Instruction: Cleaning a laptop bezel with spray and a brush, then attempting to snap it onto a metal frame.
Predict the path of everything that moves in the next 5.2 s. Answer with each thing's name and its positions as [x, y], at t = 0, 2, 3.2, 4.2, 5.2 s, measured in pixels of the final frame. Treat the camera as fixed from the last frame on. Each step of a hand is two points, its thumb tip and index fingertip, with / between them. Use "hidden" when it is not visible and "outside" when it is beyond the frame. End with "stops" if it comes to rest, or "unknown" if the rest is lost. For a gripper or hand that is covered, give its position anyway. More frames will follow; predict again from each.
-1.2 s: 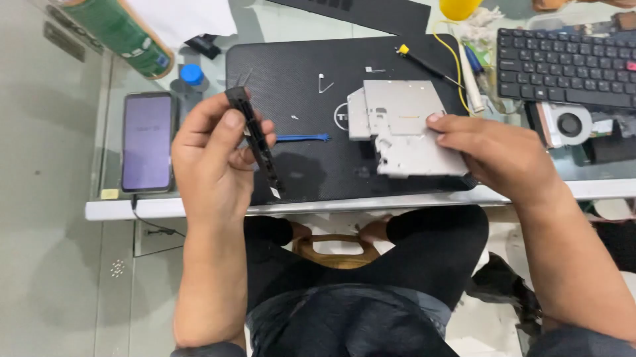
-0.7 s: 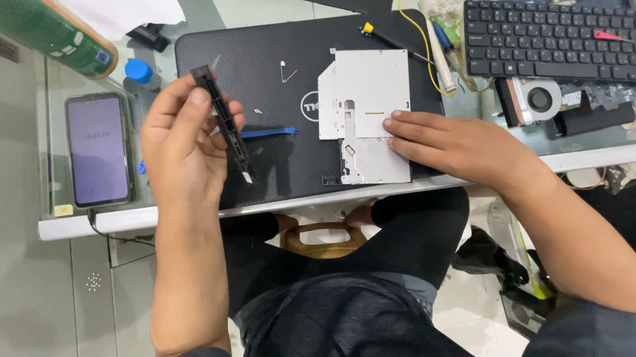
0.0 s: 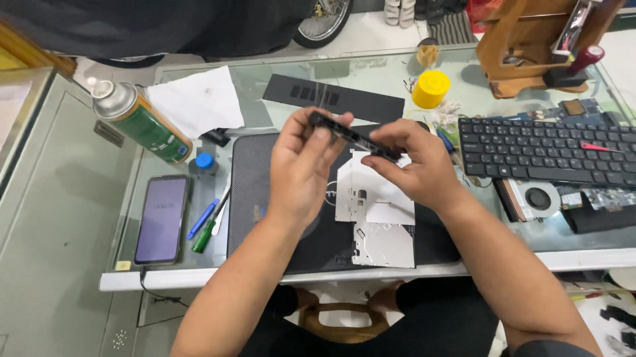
black plastic bezel strip: [354, 137] [405, 136] [385, 171] [383, 184] [384, 161]
green and orange spray can: [142, 123] [111, 105] [337, 203] [339, 186] hidden
left hand: [324, 130]/[324, 116] [116, 86]/[63, 77] [345, 234]/[377, 174] [340, 220]/[376, 163] unknown
right hand: [366, 161]/[374, 132] [419, 136]/[416, 126] [392, 165]/[373, 153] [389, 180]/[379, 175] [388, 162]/[378, 151]

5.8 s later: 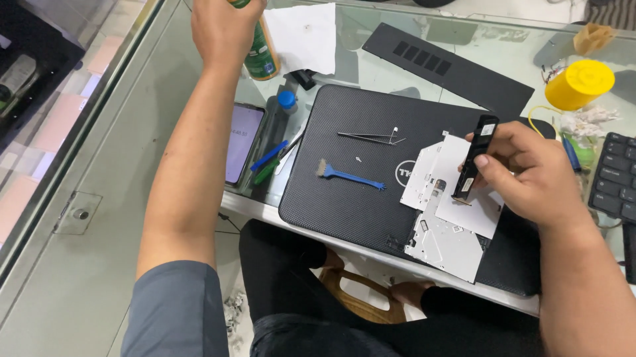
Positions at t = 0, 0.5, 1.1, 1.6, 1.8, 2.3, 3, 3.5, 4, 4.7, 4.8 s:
black plastic bezel strip: [474, 159] [497, 146] [498, 150] [469, 167] [469, 168] [465, 180] [456, 192] [463, 187] [464, 187] [473, 182] [506, 178]
green and orange spray can: [254, 38] [265, 22] stops
small blue brush: [350, 177] [350, 177] [363, 144] [436, 147] [437, 155] [403, 141] [429, 155] [430, 157] [421, 150] [395, 112] [388, 107]
left hand: outside [275, 60]/[264, 22] [384, 147]/[379, 144] [452, 146]/[463, 149] [450, 152]/[462, 155] [424, 137]/[436, 150] [438, 153]/[452, 152] [442, 151]/[448, 151] [440, 149]/[447, 153] [411, 106]/[428, 105] [405, 101]/[420, 93]
right hand: [480, 160]/[474, 141] [500, 147]/[499, 123] [507, 150]/[497, 131] [481, 163]/[476, 147] [479, 166]/[475, 153] [475, 179]/[469, 168] [462, 194]/[463, 189] [464, 187]/[464, 177] [468, 189]/[468, 181] [482, 187]/[472, 170] [509, 181]/[499, 164]

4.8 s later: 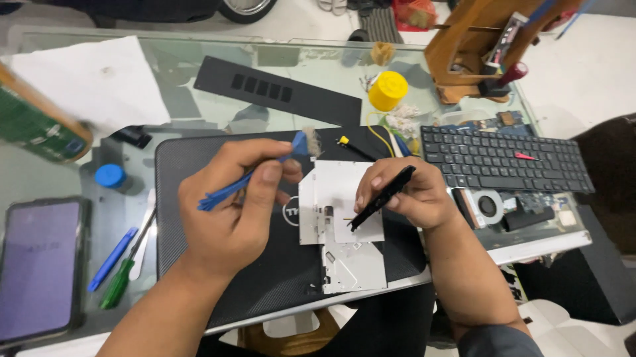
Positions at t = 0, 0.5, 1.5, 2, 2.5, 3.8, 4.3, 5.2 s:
black plastic bezel strip: [383, 197] [365, 204] [361, 201] [356, 206] [353, 207] [370, 199] [364, 189] [406, 150]
small blue brush: [258, 173] [326, 222] [325, 207] [326, 213] [304, 208] [313, 211] [325, 233] [309, 232]
left hand: [275, 165]/[286, 149] [327, 226]/[352, 214] [314, 213]/[332, 200] [319, 216]/[337, 207] [309, 202]/[326, 204] [314, 215]/[328, 195] [322, 233]/[329, 234] [312, 229]/[330, 232]
right hand: [386, 199]/[373, 187] [373, 202]/[366, 183] [364, 203]/[357, 186] [358, 205]/[354, 187] [356, 207]/[347, 191] [380, 195]/[364, 179] [375, 186]/[364, 168] [420, 147]/[421, 128]

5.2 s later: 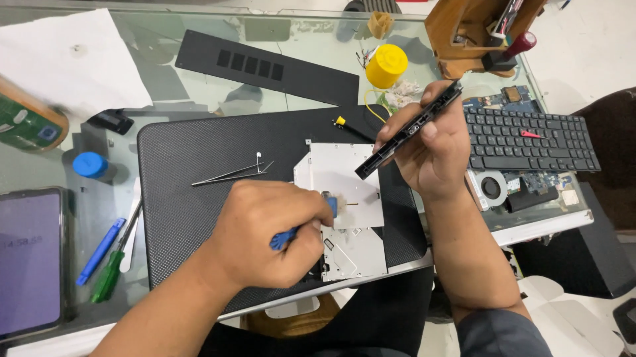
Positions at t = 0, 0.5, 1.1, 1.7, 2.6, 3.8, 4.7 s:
black plastic bezel strip: [409, 129] [400, 124] [383, 140] [361, 153] [363, 187] [371, 184] [375, 159]
small blue brush: [306, 221] [323, 192] [298, 175] [317, 210] [318, 207] [312, 209] [311, 211]
left hand: [310, 219]/[329, 221] [334, 195]/[342, 183] [312, 182]/[322, 177] [338, 208]/[322, 213] [327, 209]/[330, 218] [333, 209]/[328, 216] [326, 206]/[315, 211]
right hand: [425, 126]/[425, 105] [414, 123]/[406, 106] [395, 137]/[388, 119] [360, 160]/[356, 141] [372, 193]/[364, 163] [380, 187]/[362, 155] [375, 166]/[373, 156]

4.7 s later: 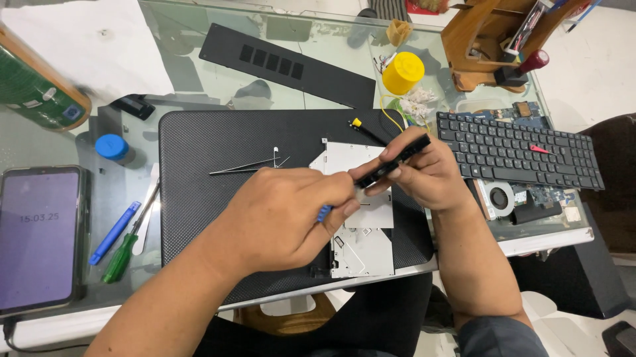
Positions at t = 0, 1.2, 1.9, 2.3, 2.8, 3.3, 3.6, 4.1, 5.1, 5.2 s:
black plastic bezel strip: [393, 163] [390, 155] [377, 165] [362, 190] [367, 188] [368, 191] [372, 190] [370, 175] [357, 176] [357, 176]
small blue brush: [334, 206] [340, 199] [320, 206] [349, 197] [314, 174] [332, 186] [333, 191] [349, 195] [339, 193] [340, 194]
left hand: [350, 202]/[337, 207] [351, 199]/[335, 206] [343, 202]/[322, 213] [360, 203]/[331, 214] [332, 179]/[335, 154] [341, 187]/[354, 178] [337, 191]/[351, 192] [336, 194]/[340, 208] [336, 203]/[332, 203] [334, 198]/[330, 204]
right hand: [393, 169]/[391, 159] [385, 164]/[381, 154] [375, 177]/[365, 164] [370, 192]/[350, 160] [378, 186]/[355, 148] [377, 187]/[355, 146] [381, 187]/[358, 146] [371, 185]/[356, 141] [361, 182]/[344, 138] [361, 180]/[345, 138]

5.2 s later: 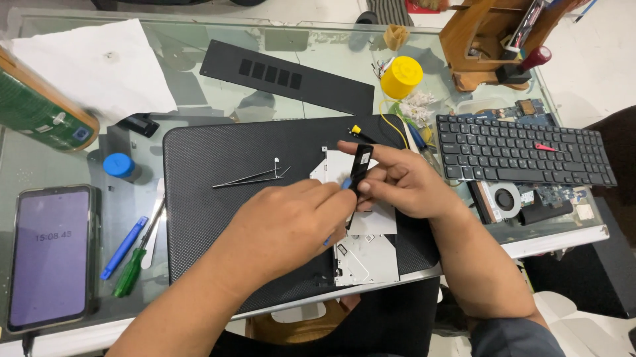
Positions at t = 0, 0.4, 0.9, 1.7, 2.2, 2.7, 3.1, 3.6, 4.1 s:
black plastic bezel strip: [358, 182] [353, 190] [375, 197] [354, 202] [355, 202] [350, 202] [356, 212] [366, 201] [363, 183]
small blue brush: [340, 202] [329, 211] [307, 172] [315, 177] [316, 169] [317, 166] [337, 179] [300, 167] [307, 169]
left hand: [334, 206]/[330, 213] [334, 200]/[326, 204] [319, 174]/[328, 161] [326, 176]/[328, 185] [328, 165]/[336, 172] [328, 166]/[336, 167] [341, 183]/[354, 173] [312, 164]/[322, 152] [320, 166]/[334, 158]
right hand: [362, 187]/[344, 146] [360, 191]/[341, 149] [384, 194]/[361, 169] [358, 204]/[343, 186] [361, 198]/[343, 181] [355, 198]/[338, 182] [363, 208]/[344, 193] [375, 195]/[354, 185] [358, 187]/[356, 174]

